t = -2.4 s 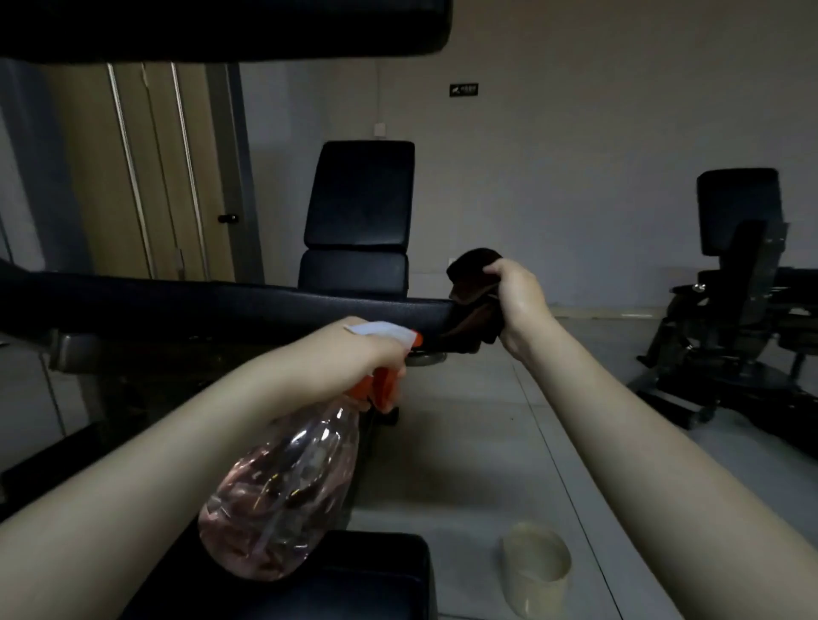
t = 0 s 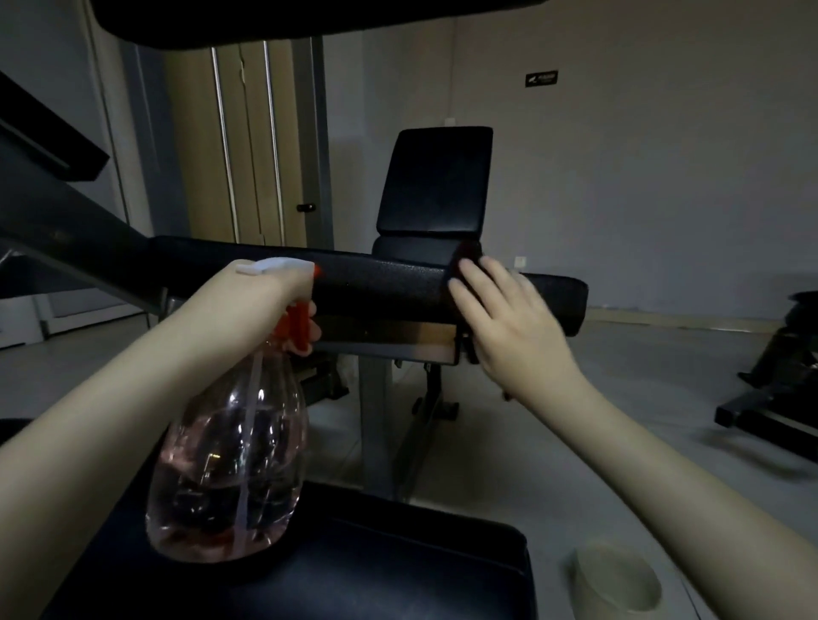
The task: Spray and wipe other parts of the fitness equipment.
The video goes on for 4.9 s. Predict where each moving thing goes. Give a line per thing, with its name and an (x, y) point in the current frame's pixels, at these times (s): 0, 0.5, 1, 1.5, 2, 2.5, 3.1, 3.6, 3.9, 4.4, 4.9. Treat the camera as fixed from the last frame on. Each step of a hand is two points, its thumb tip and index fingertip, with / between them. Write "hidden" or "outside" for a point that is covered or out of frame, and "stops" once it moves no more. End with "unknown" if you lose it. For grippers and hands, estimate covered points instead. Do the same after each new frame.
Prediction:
pink spray bottle with white and orange trigger: hidden hidden (251, 431) (154, 434) (141, 439) (130, 432) (110, 423) (130, 427) (109, 429) (103, 425) (90, 432)
dark brown cloth: hidden hidden (375, 270) (347, 272) (344, 268) (341, 269) (313, 281) (222, 258) (228, 264) (154, 257) (157, 261)

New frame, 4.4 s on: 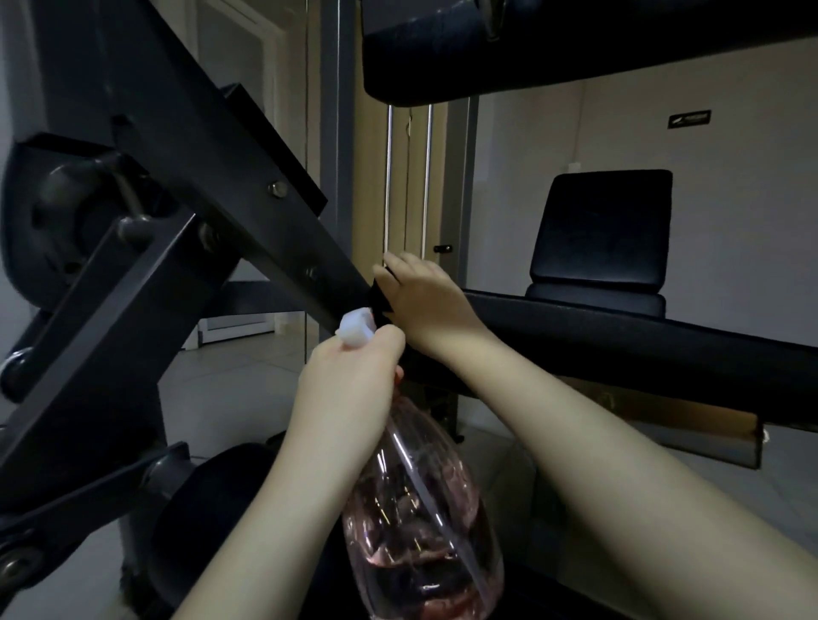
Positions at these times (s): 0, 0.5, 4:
dark brown cloth: (386, 297) (394, 301) (226, 496)
left hand: (398, 338)/(401, 360) (374, 346)/(380, 365) unknown
right hand: (391, 298)/(379, 266) (406, 320)/(372, 284) (201, 504)/(209, 464)

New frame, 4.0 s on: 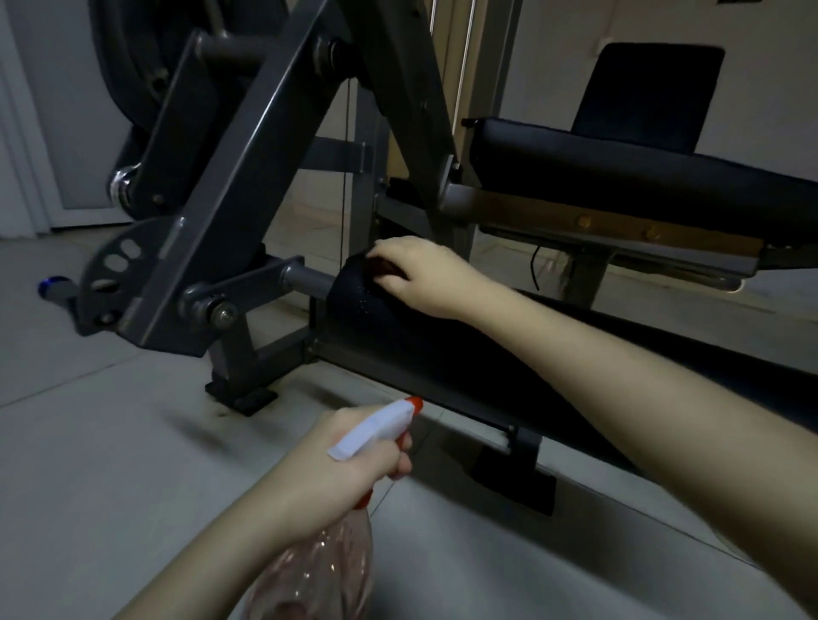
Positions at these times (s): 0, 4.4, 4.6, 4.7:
pink spray bottle with white and orange trigger: hidden (409, 553) (357, 595) (342, 589)
dark brown cloth: (386, 271) (611, 338) (475, 294) (462, 295)
right hand: (375, 271)/(366, 251) (597, 350)/(573, 313) (471, 301)/(462, 269) (464, 303)/(452, 268)

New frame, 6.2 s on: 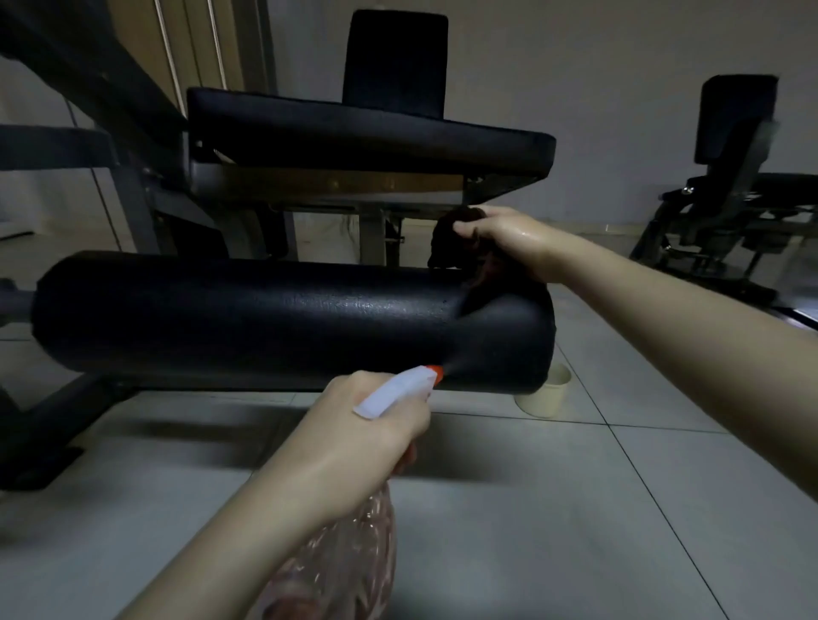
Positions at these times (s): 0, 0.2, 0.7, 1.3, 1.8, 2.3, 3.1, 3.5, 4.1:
pink spray bottle with white and orange trigger: (343, 543) (341, 525) (338, 489) (293, 467) (308, 439) (335, 423) (294, 448) (302, 436) (301, 435)
dark brown cloth: (467, 253) (477, 253) (507, 301) (469, 305) (453, 312) (506, 322) (406, 253) (455, 264) (487, 290)
right hand: (453, 230)/(440, 232) (463, 225)/(452, 225) (498, 316)/(489, 289) (465, 314)/(453, 284) (454, 350)/(441, 317) (495, 353)/(487, 321) (389, 247)/(392, 241) (438, 255)/(439, 246) (473, 293)/(473, 282)

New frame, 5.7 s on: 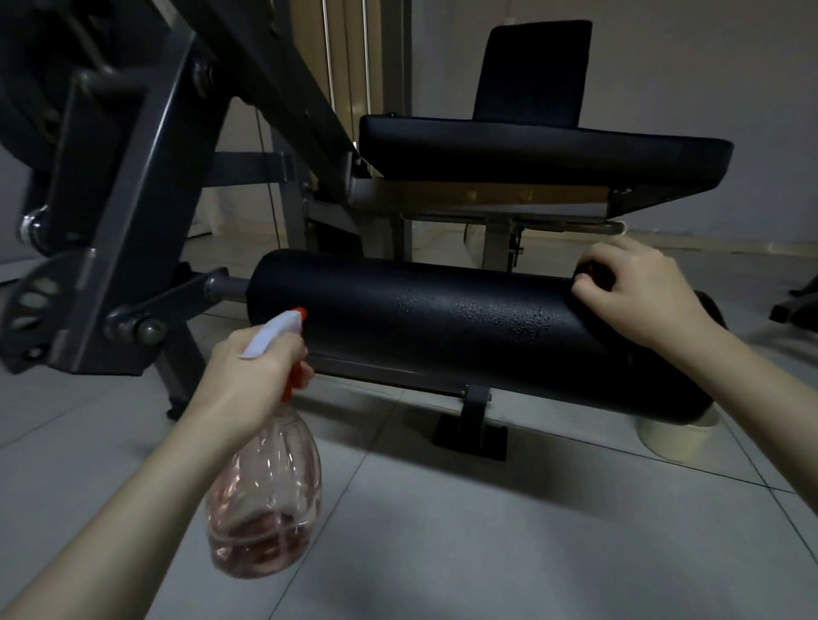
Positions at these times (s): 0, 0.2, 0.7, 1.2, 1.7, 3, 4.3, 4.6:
pink spray bottle with white and orange trigger: (268, 460) (258, 463) (305, 475) (377, 467) (400, 434) (363, 417) (373, 416) (365, 411)
dark brown cloth: (596, 276) (596, 276) (608, 276) (486, 275) (476, 273) (466, 268) (331, 243) (338, 247)
left hand: (301, 329)/(319, 347) (274, 328)/(298, 327) (344, 340)/(353, 370) (414, 338)/(418, 364) (402, 317)/(425, 337) (347, 302)/(372, 304) (357, 329)/(367, 323) (353, 336)/(360, 328)
right hand: (577, 274)/(580, 267) (578, 274)/(582, 267) (592, 271)/(597, 260) (473, 273)/(475, 253) (462, 280)/(465, 260) (454, 268)/(460, 241) (311, 247)/(314, 233) (316, 248)/(313, 235)

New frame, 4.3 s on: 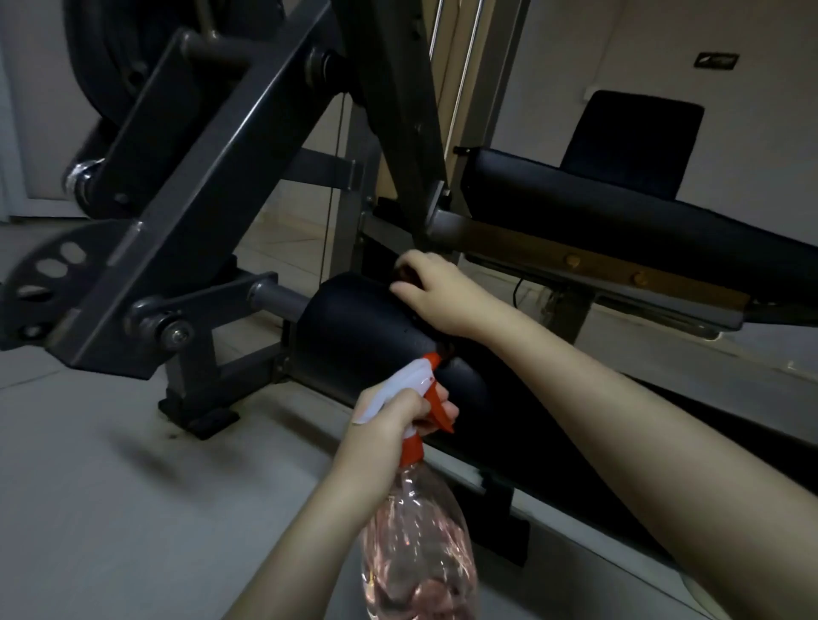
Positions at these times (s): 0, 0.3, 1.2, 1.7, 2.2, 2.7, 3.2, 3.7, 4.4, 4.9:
pink spray bottle with white and orange trigger: (417, 514) (414, 512) (404, 541) (349, 566) (351, 553) (344, 526) (261, 532) (262, 534) (312, 551) (376, 540)
dark brown cloth: (412, 281) (419, 288) (379, 310) (476, 351) (519, 332) (442, 302) (406, 331) (383, 339) (484, 383) (593, 419)
left hand: (416, 391)/(432, 389) (413, 402)/(431, 399) (429, 425)/(460, 409) (399, 422)/(418, 423) (403, 398)/(414, 421) (379, 379)/(389, 399) (308, 383)/(310, 410) (292, 377)/(310, 369) (364, 393)/(379, 414) (402, 398)/(420, 406)
right hand: (390, 281)/(393, 264) (396, 285)/(393, 266) (372, 326)/(351, 305) (461, 373)/(449, 335) (498, 336)/(493, 317) (422, 300)/(420, 278) (395, 348)/(377, 314) (383, 382)/(369, 350) (460, 402)/(473, 348) (586, 414)/(585, 385)

